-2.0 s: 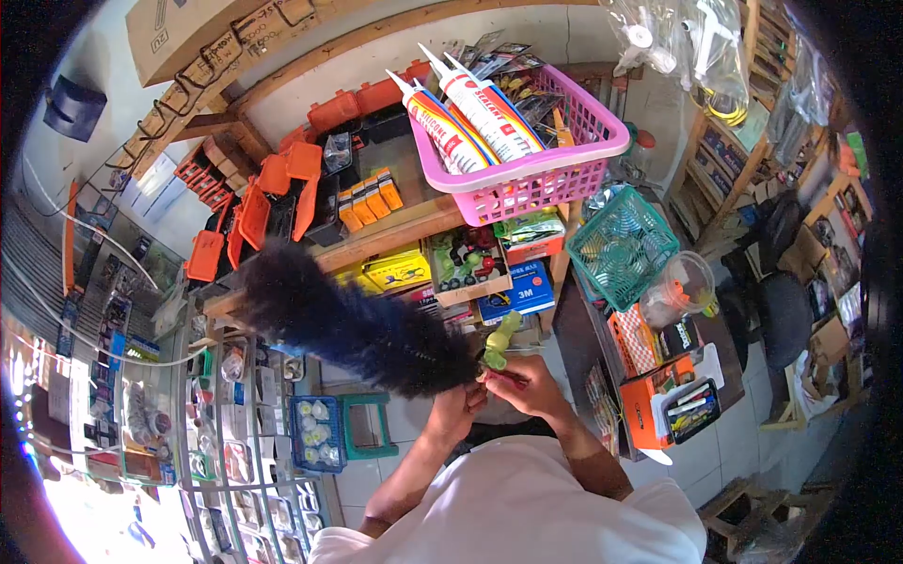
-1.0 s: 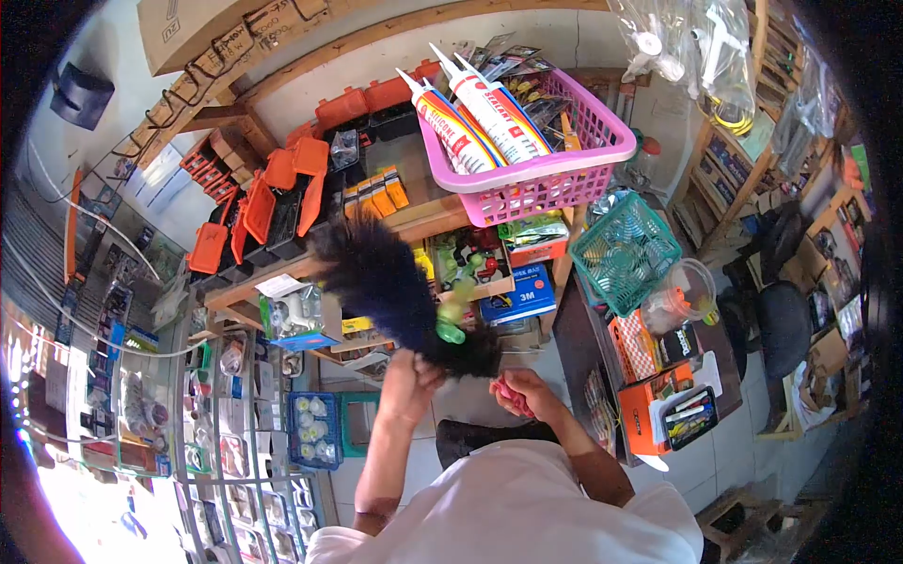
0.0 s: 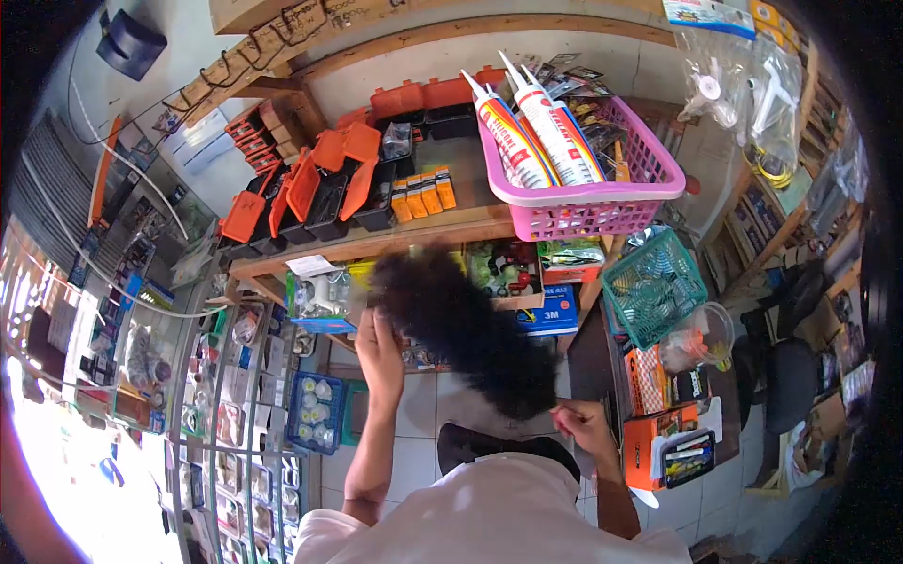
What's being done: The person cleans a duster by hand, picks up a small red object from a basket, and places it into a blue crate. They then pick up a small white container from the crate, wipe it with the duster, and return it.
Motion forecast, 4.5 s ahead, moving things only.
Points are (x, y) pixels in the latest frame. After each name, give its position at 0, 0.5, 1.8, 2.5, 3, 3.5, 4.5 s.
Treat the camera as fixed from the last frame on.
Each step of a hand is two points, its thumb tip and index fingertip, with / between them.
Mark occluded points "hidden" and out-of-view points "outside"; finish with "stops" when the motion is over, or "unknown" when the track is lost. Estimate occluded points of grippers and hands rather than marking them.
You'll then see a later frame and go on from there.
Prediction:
black feather duster with pink handle: (473, 338) (444, 340) (433, 326) (396, 167) stops
light green plastic faucet: (453, 288) (431, 267) (341, 301) (357, 310) (437, 328) (502, 277) hidden
left hand: (379, 317)/(387, 324) (391, 327)/(397, 322) (330, 311)/(332, 307) (320, 329)/(317, 328) (411, 330)/(414, 346) (498, 270)/(491, 280) (496, 292)/(502, 264)
right hand: (562, 408)/(553, 415) (541, 399)/(533, 399) (529, 394)/(524, 403) (413, 202)/(406, 217) (453, 234)/(444, 237) (523, 327)/(536, 322) (508, 274)/(516, 267)

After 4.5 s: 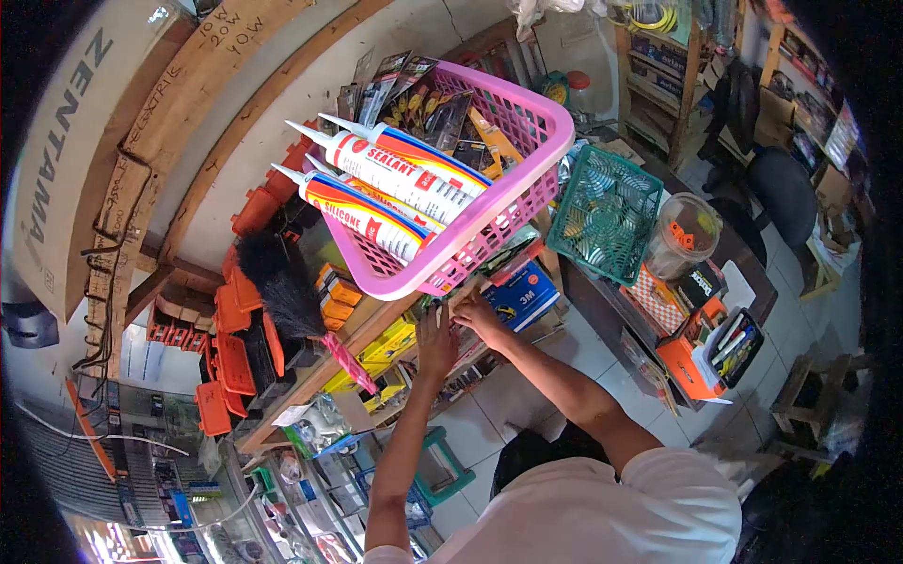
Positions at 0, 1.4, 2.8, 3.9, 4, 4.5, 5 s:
black feather duster with pink handle: (289, 296) (289, 296) (354, 380) (206, 457) (194, 447) (207, 457) (264, 505)
green plastic basket: (605, 213) (603, 239) outside (261, 528) (243, 517) (232, 516) (231, 515)
left hand: (457, 331)/(445, 302) (504, 404)/(493, 384) outside outside/(289, 561) outside/(281, 556) outside/(279, 555) (291, 560)/(294, 549)
right hand: (458, 306)/(461, 291) (589, 307)/(578, 302) (356, 460)/(359, 459) (265, 520)/(265, 511) (251, 510)/(251, 505) (234, 505)/(241, 503) (297, 550)/(305, 553)

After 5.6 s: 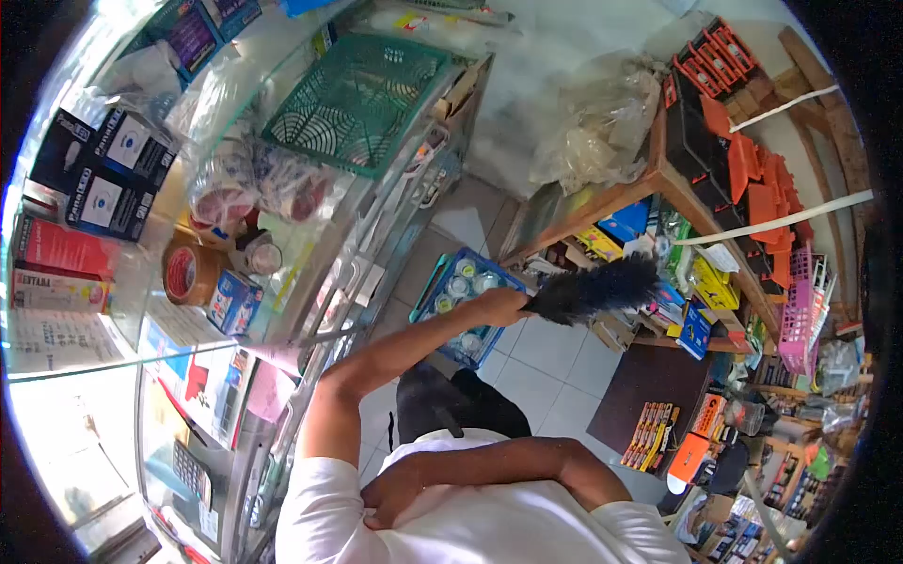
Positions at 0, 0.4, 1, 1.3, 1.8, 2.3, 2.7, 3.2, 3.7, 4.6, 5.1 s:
black feather duster with pink handle: (586, 292) (548, 308) (461, 331) (474, 319) (504, 309) (530, 347) (530, 347) (537, 338) (480, 291) (502, 281) (498, 281)
small clear round container with yellow label: hidden (477, 285) (477, 285) (477, 285) (477, 285) (472, 287) (472, 282) (457, 303) (455, 288) (450, 245) (441, 245)
left hand: (531, 317)/(517, 311) (504, 345)/(491, 342) (424, 367)/(418, 365) (456, 367)/(457, 369) (491, 346)/(489, 344) (467, 313)/(477, 298) (466, 305)/(460, 300) (448, 303)/(465, 306) (437, 250)/(465, 249) (423, 241)/(457, 240) (419, 238)/(452, 229)
right hand: (394, 527)/(353, 521) (425, 523)/(422, 531) (338, 452)/(333, 445) (440, 402)/(441, 389) (492, 366)/(489, 364) (523, 401)/(524, 393) (532, 390)/(526, 399) (536, 389)/(522, 402) (529, 359)/(525, 367) (519, 369)/(517, 378) (522, 374)/(521, 385)

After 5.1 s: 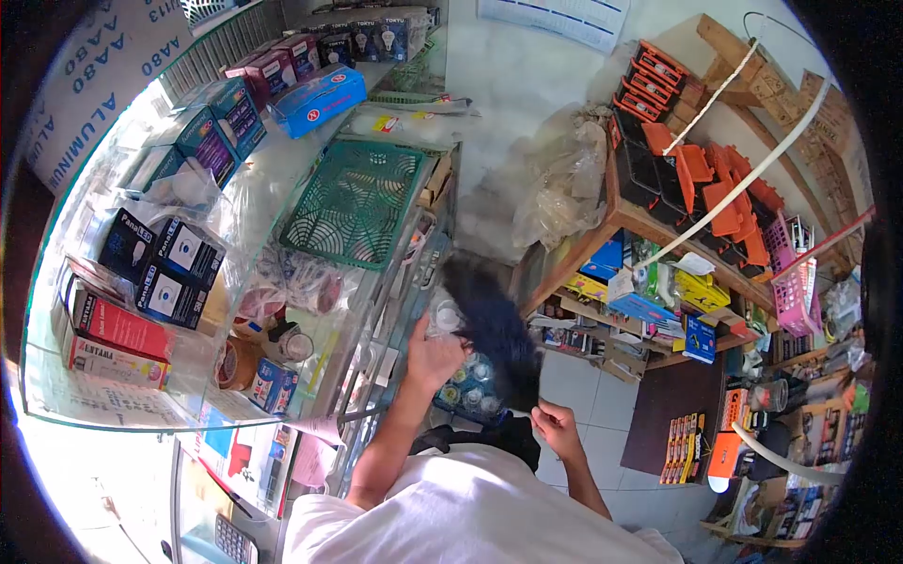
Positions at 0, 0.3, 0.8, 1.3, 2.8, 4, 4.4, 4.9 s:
black feather duster with pink handle: (498, 338) (483, 349) (492, 347) (495, 354) (499, 362) (473, 368) (490, 339) (492, 331)
small clear round container with yellow label: (444, 316) hidden hidden hidden (433, 328) hidden (434, 333) (433, 325)
left hand: (426, 314)/(452, 302) (427, 315)/(458, 302) (443, 323)/(450, 305) (445, 327)/(443, 304) (429, 330)/(437, 308) (428, 335)/(446, 321) (423, 327)/(446, 312) (421, 329)/(430, 306)
right hand: (533, 412)/(535, 422) (536, 413)/(534, 418) (547, 408)/(550, 418) (553, 406)/(558, 418) (553, 413)/(564, 427) (551, 401)/(561, 414) (550, 400)/(560, 414) (547, 393)/(558, 410)

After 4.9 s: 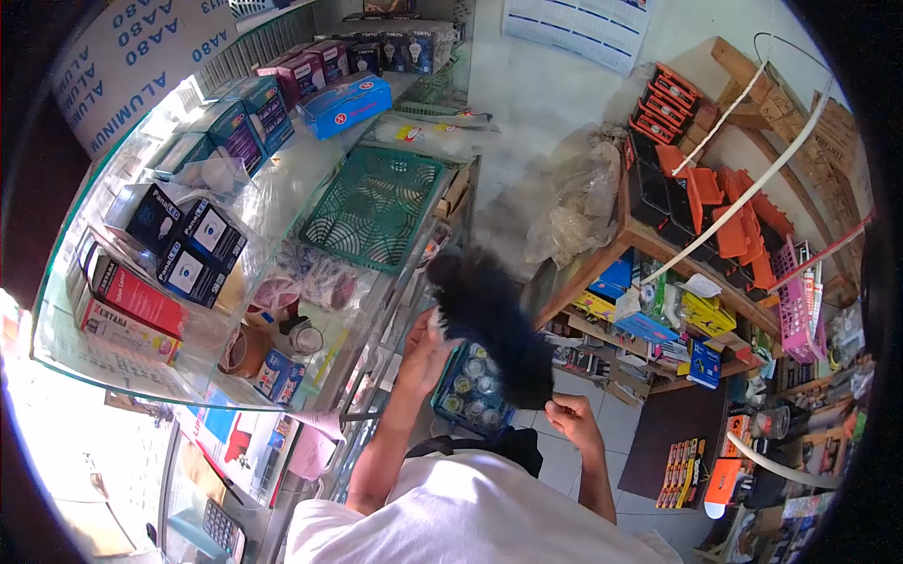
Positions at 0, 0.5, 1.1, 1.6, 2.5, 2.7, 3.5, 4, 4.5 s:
black feather duster with pink handle: (498, 336) (478, 357) (496, 343) (568, 304) (666, 171) (657, 176) stops
small clear round container with yellow label: (442, 327) (438, 328) (434, 329) (430, 341) (429, 343) (426, 343) (430, 302) (333, 234) (333, 236)
left hand: (430, 330)/(440, 310) (450, 345)/(425, 305) (453, 342)/(399, 302) (436, 352)/(404, 328) (428, 354)/(415, 344) (421, 353)/(411, 346) (403, 298)/(437, 292) (413, 360)/(427, 351) (436, 389)/(444, 380)
right hand: (548, 403)/(558, 420) (554, 405)/(565, 422) (551, 405)/(561, 420) (580, 382)/(577, 385) (662, 210)/(664, 191) (660, 217)/(670, 193) (436, 302)/(431, 278) (322, 234)/(337, 230) (397, 212)/(398, 196)

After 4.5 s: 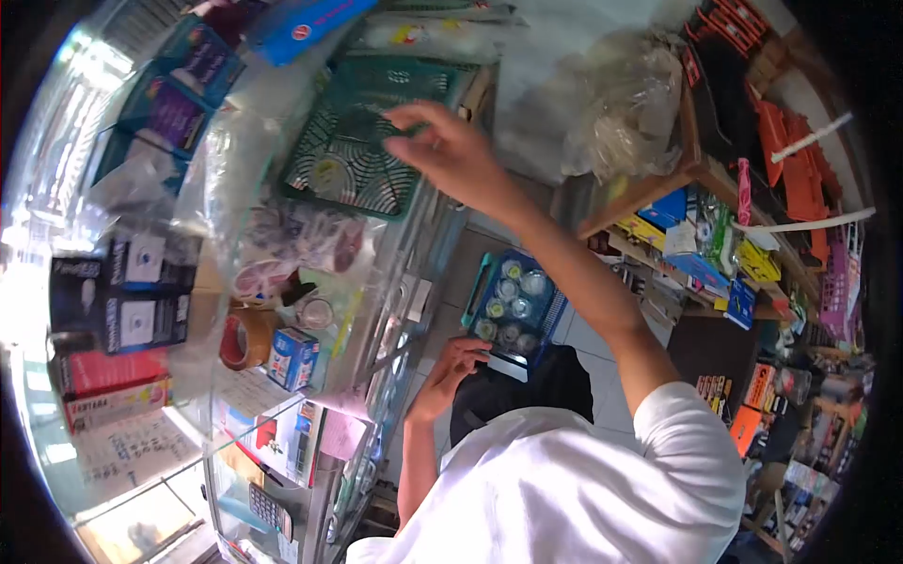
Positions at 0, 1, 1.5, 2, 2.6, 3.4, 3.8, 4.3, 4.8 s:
black feather duster with pink handle: (729, 106) (729, 106) (729, 106) (729, 106) (749, 128) (556, 288) (513, 297) (524, 286) (537, 282)
small clear round container with yellow label: (533, 283) (533, 284) (489, 341) (477, 325) (485, 317) (477, 274) (473, 277) (469, 280) (464, 283)
left hand: (473, 362)/(481, 347) (449, 445)/(451, 445) (481, 347)/(505, 348) (459, 327)/(475, 321) (465, 310)/(483, 293) (443, 269)/(474, 258) (455, 272)/(483, 255) (463, 274)/(481, 256) (447, 286)/(465, 281)
right hand: (401, 149)/(401, 122) (519, 284)/(545, 286) (487, 352)/(491, 326) (724, 258)/(711, 251) (756, 260)/(750, 228) (588, 363)/(584, 382) (581, 360)/(581, 367) (585, 356)/(586, 374) (580, 362)/(578, 383)

